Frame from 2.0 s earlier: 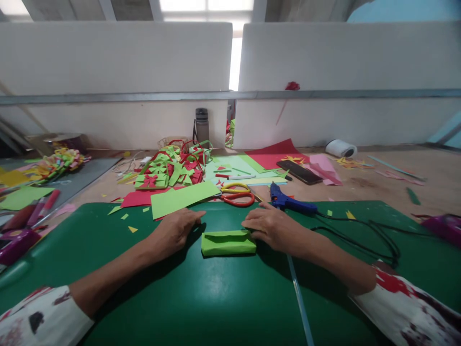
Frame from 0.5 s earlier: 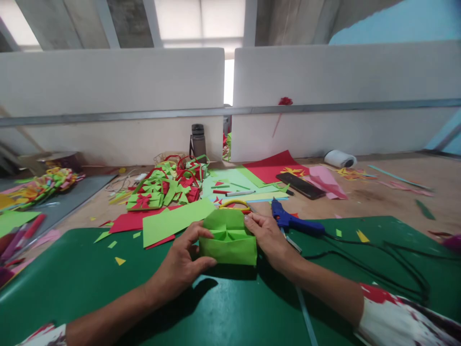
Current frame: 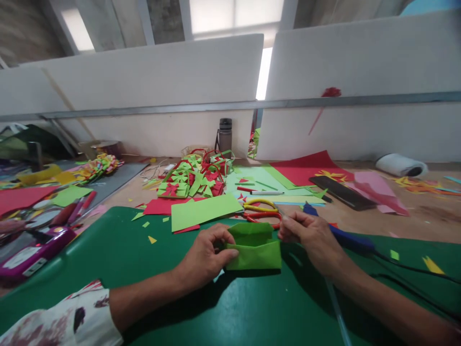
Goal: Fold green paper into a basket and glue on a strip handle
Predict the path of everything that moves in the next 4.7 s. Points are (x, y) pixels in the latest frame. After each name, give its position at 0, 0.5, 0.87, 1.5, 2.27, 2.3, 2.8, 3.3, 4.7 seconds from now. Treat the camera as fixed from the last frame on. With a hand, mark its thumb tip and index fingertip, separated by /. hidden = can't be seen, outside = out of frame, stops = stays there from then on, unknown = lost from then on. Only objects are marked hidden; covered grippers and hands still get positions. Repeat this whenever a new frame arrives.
folded green paper basket: (252, 248) (248, 231) (248, 229) (236, 206) stops
green rectangular paper sheet: (206, 211) (206, 211) (205, 211) (217, 224) (234, 242) (237, 244) (243, 249) (243, 264) (240, 266)
left hand: (236, 254)/(233, 253) (234, 236)/(233, 232) (218, 225)/(223, 211) (198, 189)/(200, 192) (237, 256)/(236, 262) (237, 255)/(236, 262) (227, 257)/(223, 268) (215, 269)/(213, 283) (208, 264)/(219, 246)
right hand: (278, 216)/(286, 231) (278, 217)/(271, 210) (275, 233)/(270, 230) (261, 267)/(241, 236) (270, 252)/(262, 235) (266, 262)/(260, 242) (276, 263)/(275, 267) (281, 283)/(276, 289) (276, 267)/(284, 277)

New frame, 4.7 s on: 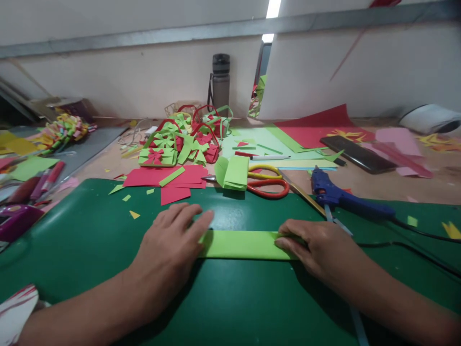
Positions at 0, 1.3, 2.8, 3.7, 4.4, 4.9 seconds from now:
right hand: (277, 238)/(286, 247) (277, 238)/(285, 245) (295, 237)/(315, 253) (301, 236)/(312, 253) (297, 234)/(308, 250) (286, 254)/(262, 245)

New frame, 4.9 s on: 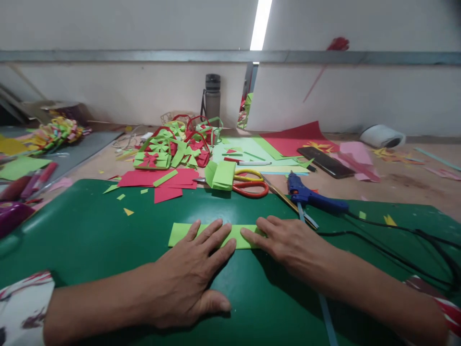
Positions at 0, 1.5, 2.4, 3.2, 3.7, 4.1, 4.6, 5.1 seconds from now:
green rectangular paper sheet: (220, 235) (223, 236) (232, 232) (229, 232) (230, 233) (228, 231) (229, 223) (232, 222)
left hand: (234, 314)/(240, 243) (240, 299)/(233, 242) (237, 264)/(240, 238) (232, 295)/(232, 239) (191, 270)/(196, 241) (191, 253)/(182, 244) (232, 246)/(225, 229) (223, 229)/(222, 233)
right hand: (264, 242)/(244, 237) (278, 251)/(274, 254) (273, 255)/(275, 258) (246, 280)/(250, 248) (273, 276)/(281, 263) (276, 252)/(280, 258) (257, 238)/(255, 241) (247, 237)/(243, 232)

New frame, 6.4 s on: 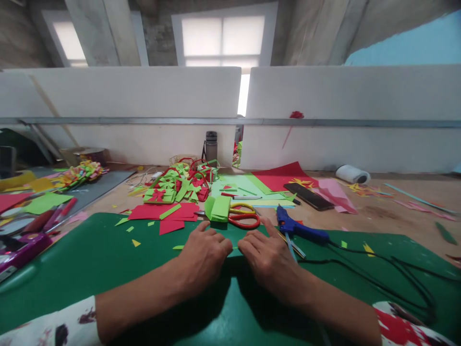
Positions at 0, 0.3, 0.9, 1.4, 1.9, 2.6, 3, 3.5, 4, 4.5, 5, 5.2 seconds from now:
green rectangular paper sheet: (234, 248) (236, 247) (225, 229) (231, 254) (220, 251) (213, 252) (201, 248) (203, 249) (201, 247) (197, 247) stops
thin knife with yellow handle: (285, 239) (285, 239) (285, 239) (285, 239) (285, 239) (264, 216) (264, 213) (256, 233) (255, 236) (252, 233) (250, 247) (249, 247)
left hand: (220, 250)/(224, 259) (224, 246)/(224, 254) (190, 210)/(190, 222) (230, 276)/(230, 266) (207, 257)/(213, 259) (197, 259)/(211, 254) (188, 257)/(200, 253) (203, 254)/(207, 236) (204, 252)/(213, 235) (204, 253)/(213, 243) (202, 242)/(210, 235) (202, 240)/(210, 230)
right hand: (248, 246)/(245, 257) (250, 245)/(247, 257) (263, 229)/(257, 238) (242, 257)/(241, 265) (252, 246)/(255, 257) (279, 227)/(267, 218) (268, 220)/(260, 210) (265, 238)/(255, 238) (267, 243)/(257, 245) (264, 240)/(252, 240) (259, 254)/(253, 259) (256, 253)/(254, 259)

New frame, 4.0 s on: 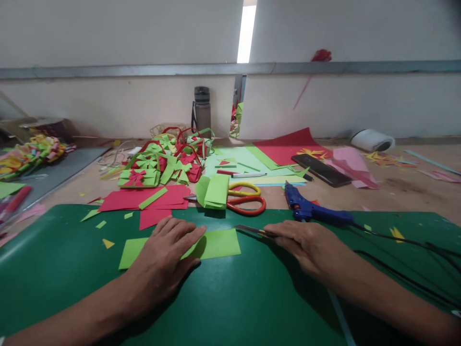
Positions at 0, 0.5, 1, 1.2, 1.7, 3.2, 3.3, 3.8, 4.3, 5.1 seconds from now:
green rectangular paper sheet: (192, 246) (186, 248) (188, 247) (188, 248) (195, 246) (202, 247) (201, 247) (201, 247) (201, 254) (198, 263)
thin knife with yellow handle: (264, 233) (261, 231) (256, 249) (255, 251) (257, 241) (256, 240) (256, 239) (258, 244) stops
left hand: (196, 252)/(207, 230) (196, 253)/(207, 241) (193, 239)/(204, 228) (193, 236)/(203, 222) (192, 232)/(208, 220) (201, 249)/(226, 235) (199, 247)/(225, 235) (200, 245)/(224, 236) (201, 250)/(227, 234) (200, 253)/(227, 242)
right hand: (277, 236)/(263, 236) (274, 235)/(257, 231) (267, 250)/(258, 253) (263, 248)/(259, 253) (264, 233)/(258, 240) (262, 234)/(260, 241) (262, 234)/(260, 242) (267, 238)/(263, 247) (264, 236)/(258, 242) (261, 234)/(261, 243)

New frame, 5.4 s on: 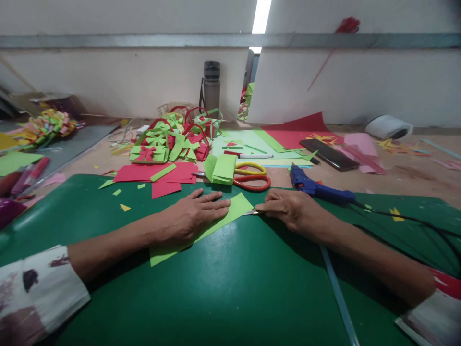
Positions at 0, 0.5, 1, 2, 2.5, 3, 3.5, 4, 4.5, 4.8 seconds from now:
green rectangular paper sheet: (206, 228) (207, 227) (209, 227) (220, 220) (220, 216) (221, 216) (220, 219) (219, 220) (224, 224) (226, 221)
thin knife with yellow handle: (257, 211) (249, 219) (241, 224) (230, 233) (225, 238) (208, 252) (199, 270) (267, 194) (273, 178) (273, 178)
left hand: (206, 222)/(233, 212) (206, 223)/(234, 213) (210, 222)/(237, 209) (192, 228)/(221, 217) (193, 228)/(221, 216) (193, 228)/(221, 216) (195, 229)/(222, 218) (206, 225)/(217, 212) (201, 226)/(213, 217) (210, 226)/(207, 213)
right hand: (264, 210)/(260, 218) (257, 218)/(250, 225) (250, 221)/(241, 227) unknown

